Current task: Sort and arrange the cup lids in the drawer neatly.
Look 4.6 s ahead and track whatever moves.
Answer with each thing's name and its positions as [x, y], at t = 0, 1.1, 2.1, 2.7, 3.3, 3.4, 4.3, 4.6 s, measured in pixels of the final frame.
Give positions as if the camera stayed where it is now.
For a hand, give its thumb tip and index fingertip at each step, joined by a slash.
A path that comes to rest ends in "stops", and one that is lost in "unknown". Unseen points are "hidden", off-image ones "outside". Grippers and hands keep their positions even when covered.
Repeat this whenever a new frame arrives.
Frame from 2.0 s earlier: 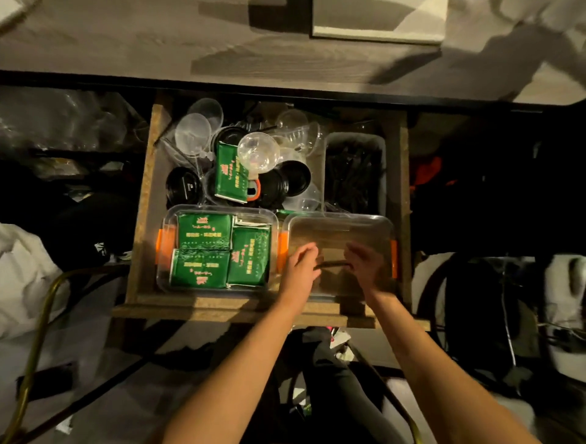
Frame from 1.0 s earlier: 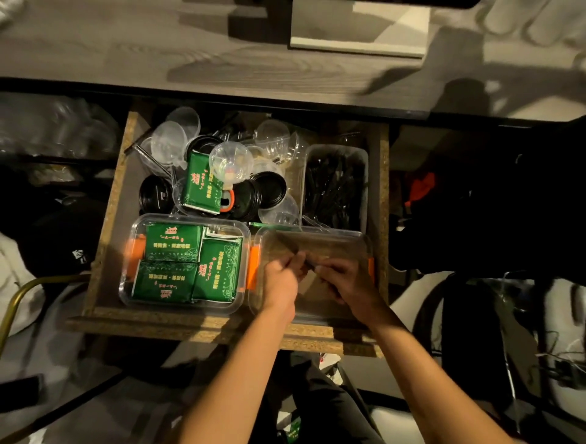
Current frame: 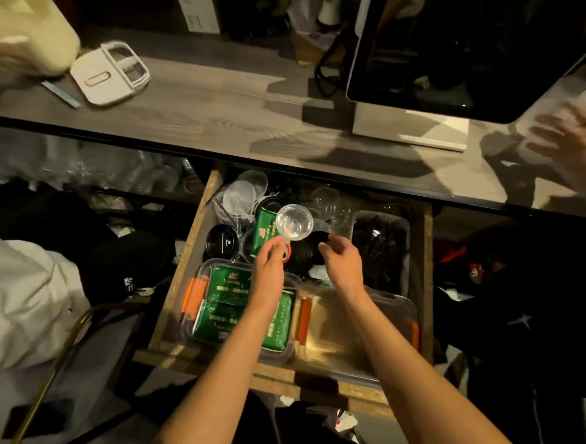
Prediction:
green tissue packet: [265, 231] [261, 229] [217, 281] [222, 282] stops
small clear plastic cup: [294, 222] [294, 222] [294, 222] [294, 222] [297, 237] [289, 232] [251, 251] [253, 250]
black cup lid: [299, 255] [299, 255] [299, 255] [299, 255] hidden hidden [301, 249] [311, 239]
black cup lid: [318, 245] [318, 245] [318, 245] [318, 245] [318, 245] [318, 245] [318, 245] [328, 223]
left hand: [281, 242]/[287, 234] [254, 231]/[250, 231] [201, 276]/[203, 266] [234, 260]/[244, 260] [275, 223]/[270, 218] [277, 220]/[274, 212] [244, 238]/[250, 235] [240, 234]/[252, 228]
right hand: [321, 242]/[325, 238] [275, 240]/[285, 235] [246, 282]/[256, 261] [269, 256]/[269, 249] [304, 228]/[303, 228] [303, 225]/[297, 222] [300, 256]/[314, 255] [322, 247]/[322, 240]

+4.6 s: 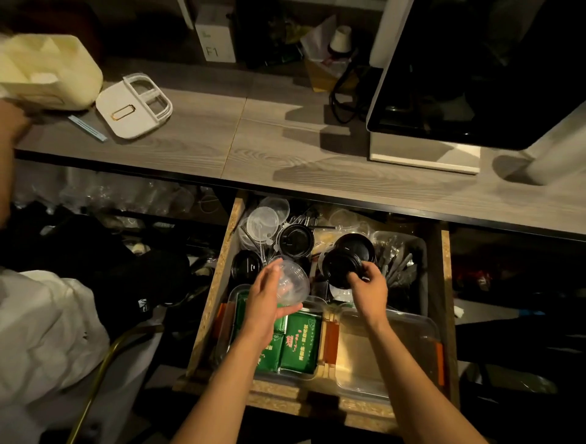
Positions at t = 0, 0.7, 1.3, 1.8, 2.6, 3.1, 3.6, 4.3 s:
small clear plastic cup: [288, 282] [285, 286] [271, 270] [296, 277] [346, 268] [330, 257] [348, 271] [369, 275]
black cup lid: [341, 267] [318, 301] [306, 261] [361, 249] [366, 244] [365, 253] [399, 264] [388, 253]
black cup lid: [354, 250] [301, 265] [282, 248] [299, 253] [363, 249] [363, 257] [397, 267] [383, 258]
left hand: [276, 267]/[286, 260] [292, 254]/[288, 245] [267, 235]/[271, 226] [278, 255]/[275, 232] [351, 237]/[343, 227] [347, 244]/[336, 220] [336, 247]/[350, 245] [353, 232]/[377, 246]
right hand: [351, 274]/[350, 266] [329, 287]/[314, 281] [314, 245]/[310, 234] [372, 240]/[372, 231] [373, 248]/[366, 236] [375, 248]/[375, 221] [399, 274]/[395, 246] [399, 274]/[394, 241]

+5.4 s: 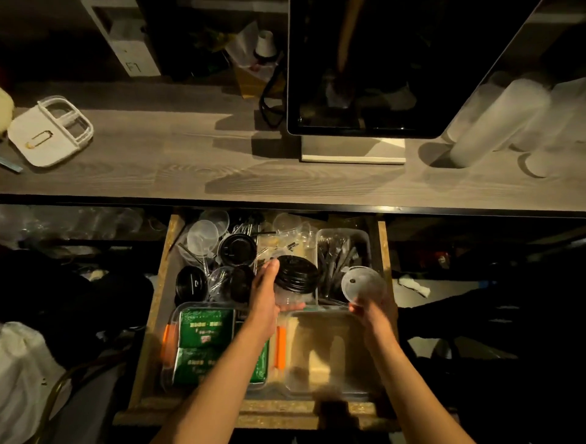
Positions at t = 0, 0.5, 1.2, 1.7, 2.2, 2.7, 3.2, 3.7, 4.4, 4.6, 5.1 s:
small clear plastic cup: [290, 295] [317, 288] [318, 279] [324, 251] [327, 252] stops
black cup lid: [297, 273] [329, 268] [359, 269] [344, 287] [337, 289] stops
black cup lid: [296, 278] [329, 272] [358, 272] [343, 288] hidden hidden hidden hidden hidden hidden hidden
translucent flat cup lid: [363, 286] [348, 263] stops
black cup lid: [242, 283] [242, 283] [242, 283] [242, 283] [242, 283] [242, 283] [241, 280] [272, 267] [302, 265] [310, 268] hidden
clear domed cup lid: [221, 283] [221, 283] [221, 283] [221, 283] [221, 283] [226, 284] [231, 284] [260, 272] hidden hidden hidden
black cup lid: [238, 250] [238, 250] [238, 250] [238, 250] [238, 250] [238, 250] [238, 250] [238, 250] [248, 264] [251, 266] [276, 274]
left hand: [279, 258]/[281, 263] [319, 252]/[319, 256] [312, 269]/[325, 259] [316, 248]/[324, 232] [313, 251]/[320, 240] [208, 274]/[214, 262] [196, 266]/[215, 264] [218, 256]/[237, 253] [247, 259]/[238, 256] [246, 258]/[240, 257] [235, 258]/[239, 254]
right hand: [359, 294]/[350, 300] [347, 257]/[350, 245] [375, 267]/[374, 262] [357, 280]/[353, 278] [346, 267]/[345, 260] [244, 276]/[248, 262] [220, 296]/[236, 268] [251, 273]/[263, 248] [278, 270]/[303, 249] [285, 271]/[312, 248] [271, 249]/[273, 236]

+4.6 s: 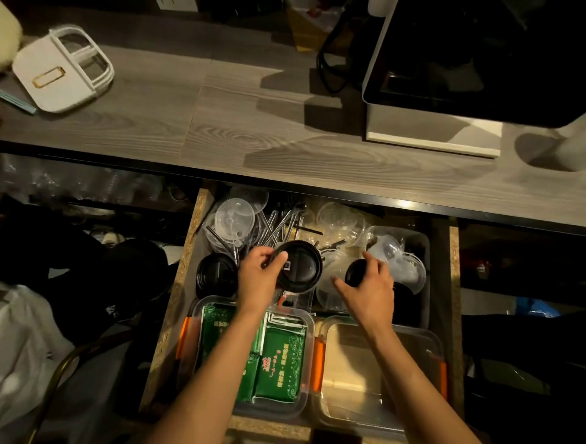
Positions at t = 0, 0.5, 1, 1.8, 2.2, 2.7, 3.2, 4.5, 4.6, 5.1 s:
black cup lid: [296, 266] [332, 284] stops
bunch of wrapped black straws: [277, 227] [277, 227] [279, 229] [288, 248] [312, 279] [346, 302] [303, 315] [269, 320] [298, 359] [324, 403]
left hand: [286, 254]/[280, 252] [275, 254]/[279, 247] [248, 235]/[253, 238] [262, 244]/[277, 241] [277, 255]/[287, 258] [284, 263]/[286, 259] [331, 272]/[322, 270] [322, 356]/[317, 376] [337, 404]/[329, 438] [377, 443]/outside
right hand: [332, 274]/[365, 250] [322, 248]/[325, 232] [273, 231]/[296, 232] [273, 236]/[276, 242] [294, 271]/[292, 273] [326, 289]/[327, 295] [275, 329]/[276, 334] [405, 215]/[422, 180] [428, 215]/[493, 153] [417, 243]/[408, 224]

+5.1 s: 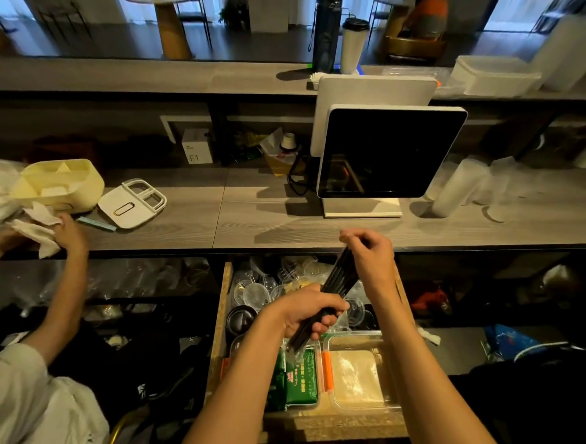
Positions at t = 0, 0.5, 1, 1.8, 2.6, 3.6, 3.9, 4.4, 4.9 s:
bunch of wrapped black straws: [326, 298] [319, 319] [247, 330] [241, 331] [266, 327] [264, 301] [259, 302] [250, 313] [252, 307]
left hand: [348, 308]/[339, 311] [342, 320]/[339, 320] [259, 312]/[263, 324] [251, 313]/[251, 315] [274, 306]/[281, 308] [268, 280]/[271, 286] [270, 286]/[272, 298] [261, 299]/[261, 307] [264, 294]/[267, 302]
right hand: [343, 236]/[339, 230] [322, 260]/[313, 255] [295, 296]/[286, 311] [257, 309]/[264, 310] [292, 308]/[290, 314] [311, 295]/[294, 296] [305, 295]/[285, 301] [287, 306]/[287, 288] [287, 288]/[289, 289]

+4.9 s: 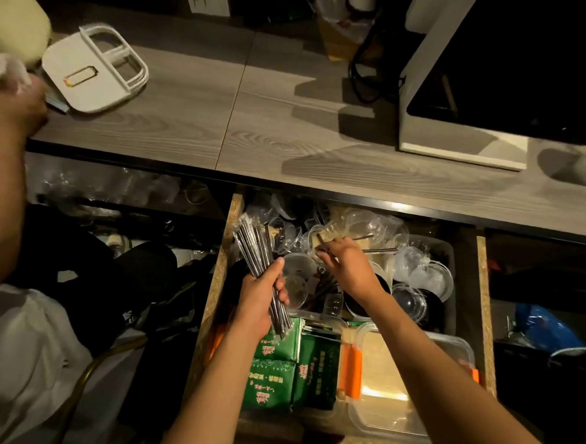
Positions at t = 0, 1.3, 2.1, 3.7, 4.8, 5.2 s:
bunch of wrapped black straws: [264, 276] [326, 321] [467, 378] [420, 390] [395, 369] [428, 404]
left hand: [285, 261]/[288, 272] [354, 303]/[342, 307] [480, 334]/[485, 348] [414, 355]/[387, 352] [379, 346]/[375, 354] [387, 341]/[398, 339]
right hand: [318, 253]/[321, 252] [353, 247]/[346, 233] [564, 301]/[511, 276] [446, 422]/[432, 389] [413, 360]/[403, 364] [450, 348]/[416, 344]

